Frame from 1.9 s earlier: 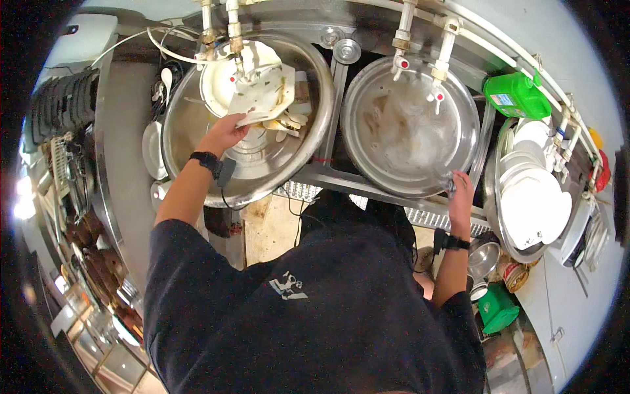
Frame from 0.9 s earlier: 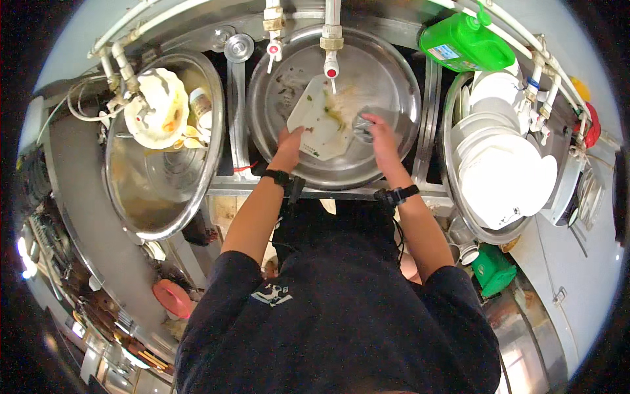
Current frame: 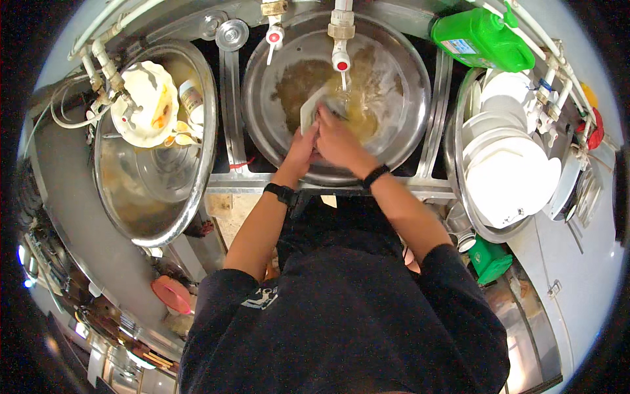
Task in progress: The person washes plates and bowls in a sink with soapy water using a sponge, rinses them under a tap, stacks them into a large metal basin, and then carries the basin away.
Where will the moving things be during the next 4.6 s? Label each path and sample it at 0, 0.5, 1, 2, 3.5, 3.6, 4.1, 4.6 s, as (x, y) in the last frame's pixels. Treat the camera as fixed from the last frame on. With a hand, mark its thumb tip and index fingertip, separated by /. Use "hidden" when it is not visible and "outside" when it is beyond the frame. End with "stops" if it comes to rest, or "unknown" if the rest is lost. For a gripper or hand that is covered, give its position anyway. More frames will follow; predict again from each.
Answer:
white octagonal plate: (330, 110) (327, 133) (326, 130) (317, 129) (339, 104) (341, 112) (316, 119) (311, 102)
grey scrubbing cloth: (333, 106) (326, 102) (330, 112) (302, 106) hidden hidden hidden (353, 119)
left hand: (314, 125)/(314, 122) (323, 155)/(314, 129) (316, 153)/(306, 127) (303, 129)/(299, 121) (320, 108)/(300, 99) (319, 111)/(300, 105) (304, 114)/(292, 120) (299, 109)/(305, 105)
right hand: (322, 134)/(323, 115) (321, 127)/(314, 114) (338, 133)/(340, 125) (313, 122)/(312, 107) (350, 121)/(348, 121) (348, 121)/(345, 120) (362, 124)/(366, 112) (353, 127)/(350, 124)

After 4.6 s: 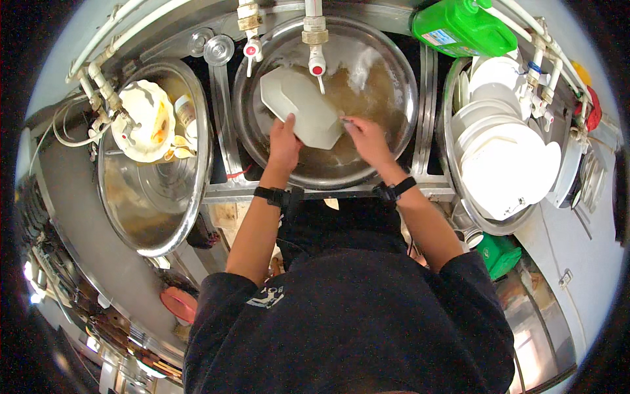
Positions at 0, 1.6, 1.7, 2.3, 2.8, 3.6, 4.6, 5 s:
white octagonal plate: (301, 107) (318, 117) (319, 117) (320, 124) (318, 124) (302, 128) (283, 122) (326, 141)
grey scrubbing cloth: (344, 121) (322, 116) (324, 118) (317, 115) (311, 112) (357, 101) hidden hidden
left hand: (290, 115)/(296, 111) (325, 155)/(317, 126) (325, 154)/(318, 128) (321, 166)/(316, 141) (302, 146)/(293, 136) (289, 134)/(282, 129) (279, 136)/(264, 122) (333, 180)/(340, 172)
right hand: (344, 129)/(342, 126) (315, 152)/(310, 130) (315, 158)/(311, 135) (330, 86)/(329, 92) (295, 151)/(295, 123) (338, 121)/(347, 119) (330, 124)/(333, 119) (345, 141)/(330, 139)

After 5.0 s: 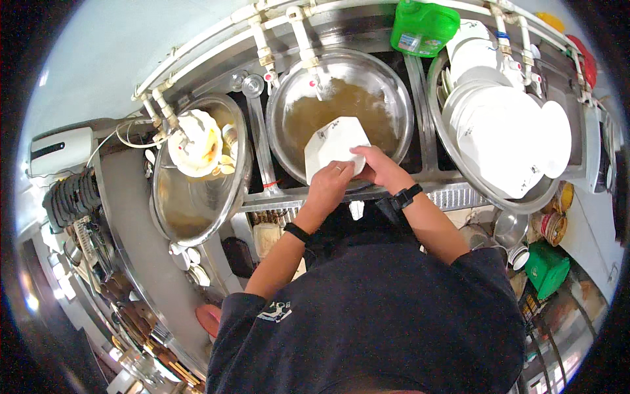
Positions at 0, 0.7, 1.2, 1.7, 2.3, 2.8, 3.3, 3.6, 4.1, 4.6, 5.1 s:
white octagonal plate: (337, 149) (404, 127) (503, 129) (506, 142) stops
white scalloped dish: (195, 143) (195, 143) (195, 143) (195, 143) (195, 143) (195, 143) (203, 141) (203, 143) (220, 153) (176, 208) (181, 189)
left hand: (343, 177)/(347, 168) (309, 183)/(303, 172) (304, 173)/(299, 164) (318, 170)/(309, 158) (309, 179)/(300, 169) (174, 178)/(182, 173) (212, 176)/(204, 166) (203, 167)/(208, 170) (198, 177)/(200, 179) (161, 230)/(162, 235) (168, 233)/(171, 233)
right hand: (351, 144)/(342, 147) (425, 159)/(430, 135) (537, 151)/(540, 133) (524, 154)/(530, 133) (529, 152)/(534, 130) (417, 147)/(412, 128) (407, 186)/(407, 167) (401, 188)/(400, 167) (410, 167)/(408, 150) (343, 118)/(342, 97) (319, 88)/(318, 77)

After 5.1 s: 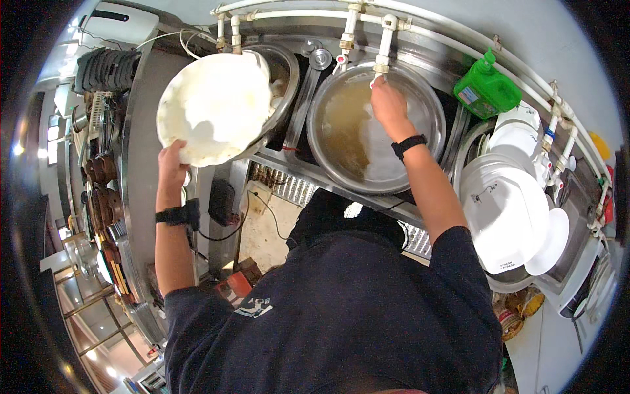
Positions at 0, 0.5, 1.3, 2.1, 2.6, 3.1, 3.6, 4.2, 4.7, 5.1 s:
white scalloped dish: (214, 108) (307, 117) (385, 131) (383, 125) (383, 125) (383, 125) (383, 125) (383, 125) (384, 130) (381, 134)
green detergent bottle: (486, 90) (486, 90) (482, 88) (445, 139) (393, 178) (383, 186) (381, 184) (416, 156) (472, 89) (475, 86)
left hand: (181, 139)/(184, 141) (270, 131)/(272, 133) (351, 136)/(349, 139) (386, 146)/(386, 131) (352, 176)/(351, 147) (344, 183)/(334, 154) (342, 177)/(335, 147) (361, 156)/(366, 149) (353, 144)/(344, 136) (355, 147)/(355, 149)
right hand: (378, 92)/(382, 83) (379, 91)/(382, 84) (473, 82)/(484, 64) (477, 144)/(475, 120) (454, 136)/(431, 154) (426, 146)/(419, 160) (419, 154)/(413, 159) (425, 137)/(430, 132) (476, 77)/(482, 64) (494, 64)/(497, 59)

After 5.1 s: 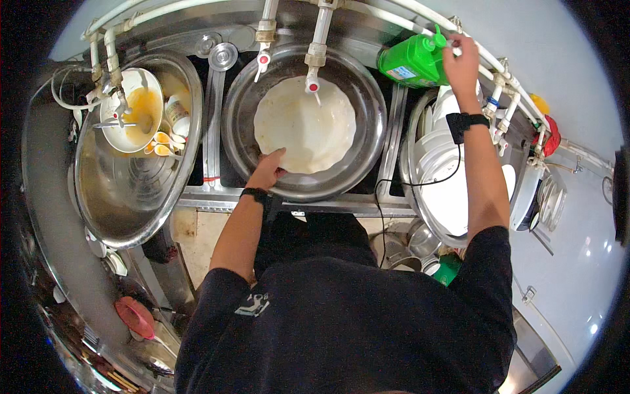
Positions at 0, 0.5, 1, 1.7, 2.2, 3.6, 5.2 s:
grey scrubbing cloth: hidden hidden hidden hidden hidden (327, 135) (274, 131)
white scalloped dish: (305, 124) (305, 127) (260, 129) (268, 125) (265, 125) (280, 126) (302, 144)
left hand: (283, 149)/(282, 149) (274, 146)/(270, 142) (239, 159)/(230, 145) (248, 152)/(237, 137) (240, 151)/(231, 137) (250, 138)/(258, 137) (266, 145)/(281, 146)
right hand: (449, 47)/(453, 41) (331, 138)/(330, 126) (314, 148)/(312, 141) (292, 152)/(287, 141) (301, 137)/(290, 133) (328, 143)/(333, 138) (268, 156)/(267, 149)

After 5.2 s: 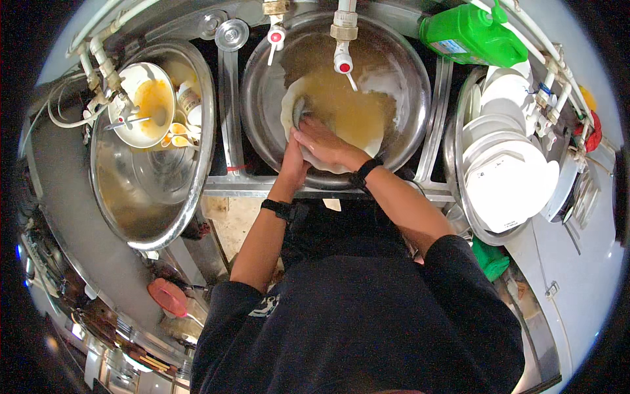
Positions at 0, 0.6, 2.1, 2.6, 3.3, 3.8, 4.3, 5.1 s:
grey scrubbing cloth: (299, 112) (329, 134) (319, 134) (312, 140) (308, 143) (329, 141) (326, 147) (342, 145)
white scalloped dish: (333, 123) (319, 110) (315, 108) (320, 113) (314, 113) (312, 117) (322, 119) (318, 116)
left hand: (292, 128)/(309, 126) (280, 121)/(296, 115) (295, 130)/(314, 124) (281, 133)/(305, 125) (279, 125)/(298, 120) (275, 122)/(297, 121) (290, 137)/(318, 130) (281, 130)/(300, 121)
right hand: (294, 142)/(294, 132) (315, 173)/(319, 148) (325, 155)/(321, 146) (334, 162)/(328, 149) (331, 165)/(324, 147) (346, 157)/(343, 147) (338, 171)/(332, 156) (347, 169)/(338, 151)

